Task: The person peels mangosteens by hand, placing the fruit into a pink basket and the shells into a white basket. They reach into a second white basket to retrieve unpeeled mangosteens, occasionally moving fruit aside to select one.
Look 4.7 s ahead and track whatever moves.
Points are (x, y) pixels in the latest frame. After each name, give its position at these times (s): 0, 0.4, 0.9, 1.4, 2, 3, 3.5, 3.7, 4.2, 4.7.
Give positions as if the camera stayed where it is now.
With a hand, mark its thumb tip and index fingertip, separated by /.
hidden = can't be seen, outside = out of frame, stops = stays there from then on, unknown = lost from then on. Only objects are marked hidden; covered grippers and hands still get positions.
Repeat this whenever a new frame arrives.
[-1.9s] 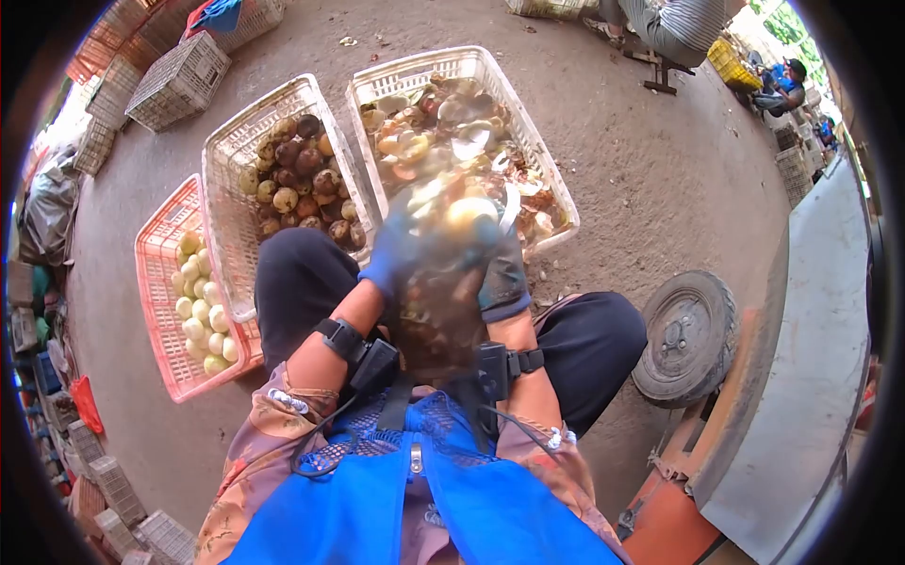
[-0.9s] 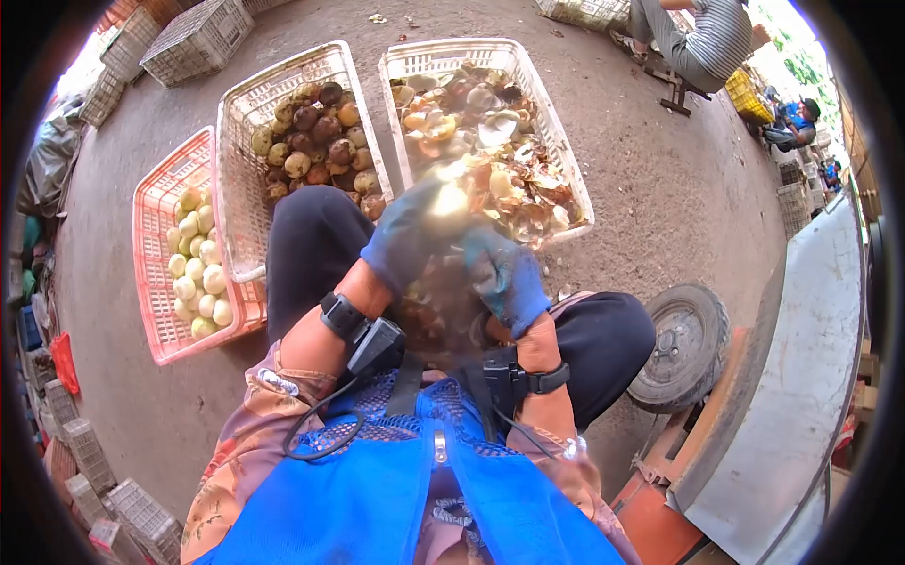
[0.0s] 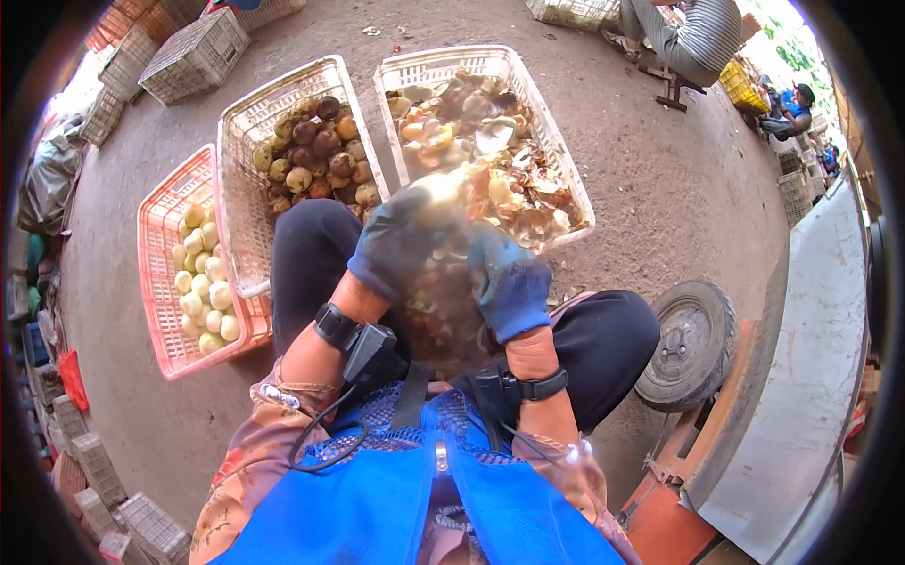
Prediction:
pale round onion-like fruit: (441, 194) (443, 198) (456, 212) (467, 232) (467, 245) (470, 217) (461, 216) (463, 236) (467, 225) (475, 238)
left hand: (429, 222)/(433, 191) (449, 245)/(444, 199) (454, 237)/(453, 199) (467, 252)/(479, 225) (470, 260)/(486, 237) (462, 238)/(472, 206) (460, 244)/(476, 213) (455, 251)/(477, 232) (468, 248)/(475, 210) (481, 257)/(487, 220)
right hand: (479, 260)/(478, 226) (485, 256)/(489, 232) (484, 235)/(501, 202) (484, 253)/(486, 225) (485, 246)/(474, 233) (497, 219)/(508, 201) (488, 237)/(489, 210) (485, 254)/(482, 221) (494, 234)/(491, 213) (491, 232)/(497, 227)

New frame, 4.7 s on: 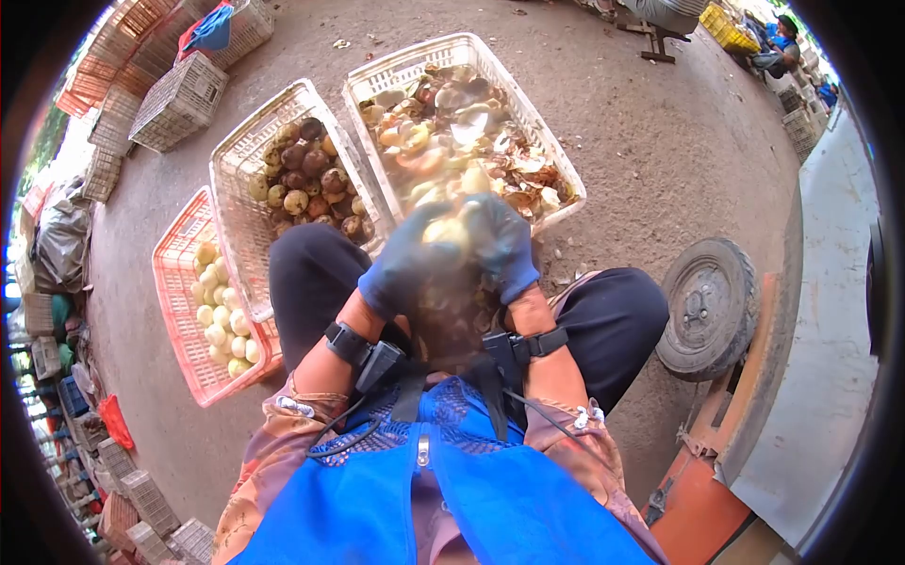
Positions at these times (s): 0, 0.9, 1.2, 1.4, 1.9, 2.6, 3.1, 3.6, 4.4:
pale round onion-like fruit: (445, 236) (447, 239) (447, 220) (451, 235) (236, 207) hidden hidden hidden hidden
small paring knife: hidden hidden hidden hidden hidden (579, 275) (583, 262) (572, 254) hidden
left hand: (454, 254)/(457, 216) (451, 262)/(461, 230) (451, 244)/(449, 211) (457, 247)/(448, 207) (216, 218)/(229, 196) (210, 220)/(224, 214) (314, 188)/(312, 187) (345, 184)/(337, 169) (204, 188)/(249, 168)
right hand: (460, 227)/(466, 221) (466, 241)/(459, 222) (474, 222)/(471, 213) (498, 197)/(499, 186) (497, 220)/(494, 208) (560, 229)/(565, 203) (568, 248)/(575, 231) (559, 249)/(566, 234) (432, 229)/(431, 218)

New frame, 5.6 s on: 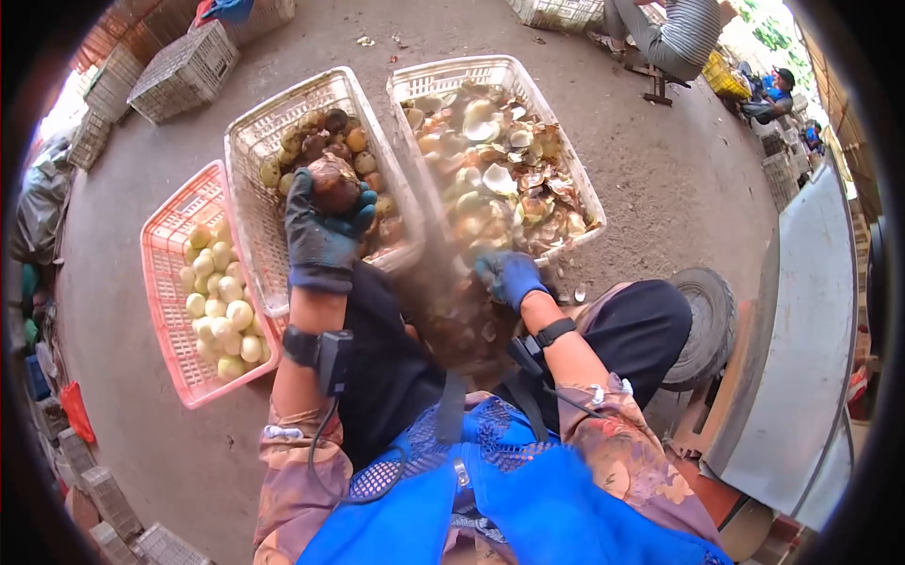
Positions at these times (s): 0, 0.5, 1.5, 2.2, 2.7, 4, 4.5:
brown-skinned round fruit: (332, 185) (357, 165) (452, 258) (469, 272) (477, 258) (475, 250) (478, 248)
white basket of peels: (495, 165) (508, 163) (514, 188) stops
left hand: (284, 180)/(338, 176) (330, 152)/(374, 162) (467, 265)/(470, 251) (452, 250)/(467, 250) (471, 246)/(481, 243) (478, 256)/(471, 243) (456, 230)/(479, 229)
right hand: (481, 269)/(481, 262) (507, 287)/(507, 280) (536, 310)/(538, 290) (490, 302)/(492, 298) (496, 294)/(500, 294) (492, 278)/(497, 275) (498, 288)/(499, 284)

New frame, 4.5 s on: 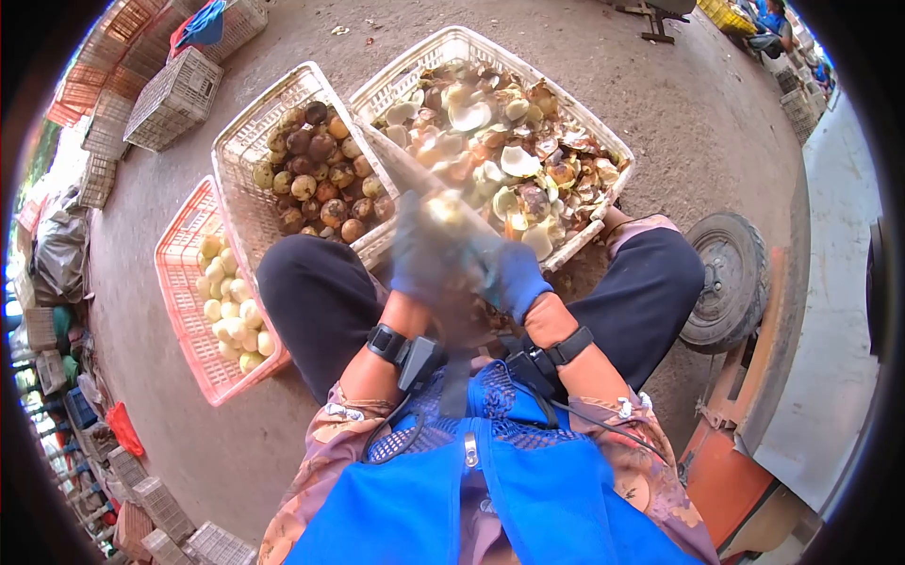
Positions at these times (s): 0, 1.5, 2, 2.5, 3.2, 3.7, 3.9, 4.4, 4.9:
brown-skinned round fruit: (443, 215) (478, 197) (449, 202) (453, 207) (453, 203) (455, 202) (455, 203) (464, 213) (470, 220)
left hand: (413, 199)/(442, 195) (486, 222)/(476, 180) (461, 211)/(464, 192) (432, 198)/(443, 200) (438, 187)/(442, 204) (436, 190)/(449, 196) (446, 182)/(462, 191) (448, 188)/(472, 200) (453, 189)/(474, 203)
right hand: (469, 255)/(472, 251) (504, 218)/(503, 192) (480, 254)/(480, 243) (479, 249)/(487, 245) (489, 252)/(491, 247) (484, 252)/(485, 245) (493, 247)/(495, 238) (504, 249)/(498, 234) (504, 242)/(506, 225)

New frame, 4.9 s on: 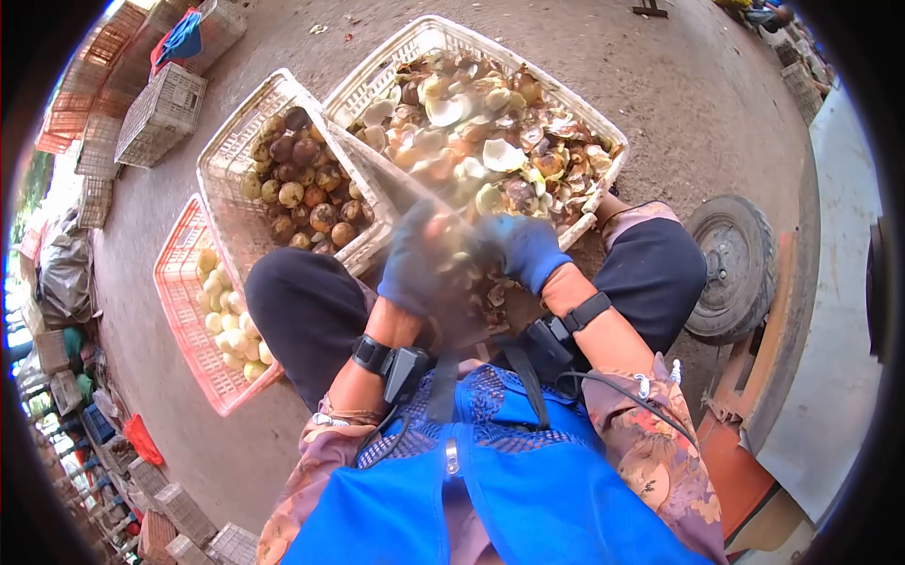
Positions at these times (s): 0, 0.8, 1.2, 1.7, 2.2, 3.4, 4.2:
brown-skinned round fruit: (443, 230) (478, 187) (496, 197) (476, 197) (459, 204) (457, 200) (473, 202)
small paring knife: hidden (532, 186) (551, 181) (495, 243) hidden (488, 241) (545, 177)
left hand: (421, 200)/(447, 211) (456, 225)/(452, 208) (499, 215)/(491, 181) (489, 234)/(480, 187) (473, 224)/(445, 193) (467, 220)/(440, 189) (485, 228)/(469, 184)
right hand: (486, 246)/(487, 228) (507, 223)/(503, 200) (520, 224)/(515, 193) (507, 252)/(499, 231) (494, 249)/(490, 250) (508, 224)/(512, 223) (513, 193)/(504, 189)

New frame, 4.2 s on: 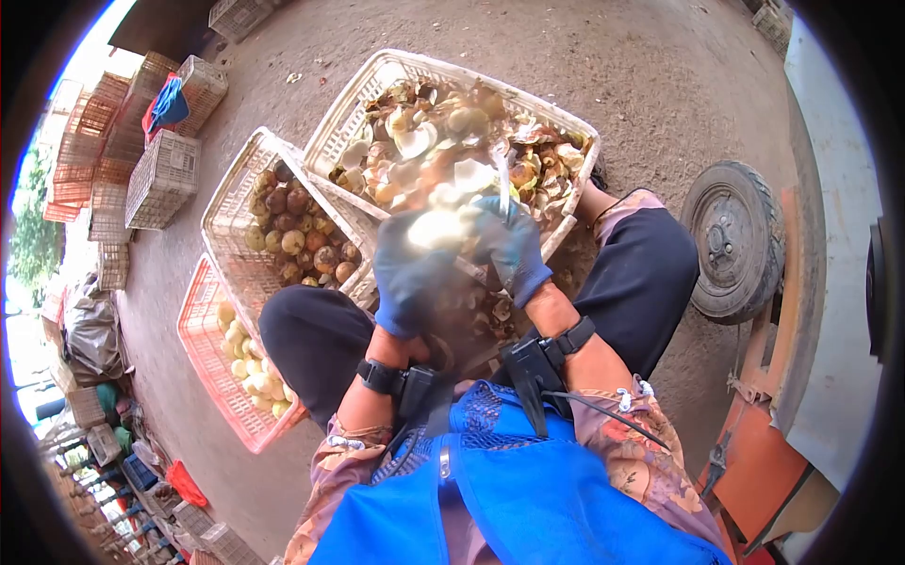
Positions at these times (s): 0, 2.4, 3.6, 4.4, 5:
small paring knife: (505, 191) hidden (486, 250) (484, 226) hidden
left hand: (448, 255)/(427, 216) (433, 228)/(446, 216) (232, 258)/(242, 259) (300, 207)/(293, 195) (309, 216)/(299, 207)
right hand: (475, 214)/(467, 211) (467, 231)/(471, 233) (467, 219)/(475, 194) (469, 240)/(471, 222) (459, 235)/(470, 210)

